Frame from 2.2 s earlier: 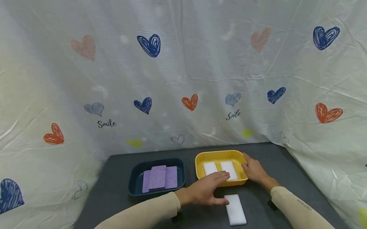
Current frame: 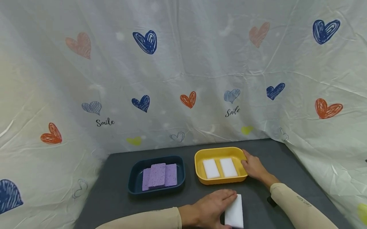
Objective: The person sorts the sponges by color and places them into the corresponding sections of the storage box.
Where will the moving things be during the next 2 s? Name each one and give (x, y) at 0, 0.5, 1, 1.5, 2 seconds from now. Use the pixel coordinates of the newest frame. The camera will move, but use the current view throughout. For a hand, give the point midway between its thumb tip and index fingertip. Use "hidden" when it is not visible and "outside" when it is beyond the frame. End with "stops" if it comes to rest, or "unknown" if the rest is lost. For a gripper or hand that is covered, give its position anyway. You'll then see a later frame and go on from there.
white sponge: (235, 212) (223, 185) (219, 167) (223, 166) (223, 167)
left hand: (223, 207) (212, 181) (208, 164) (211, 163) (211, 164)

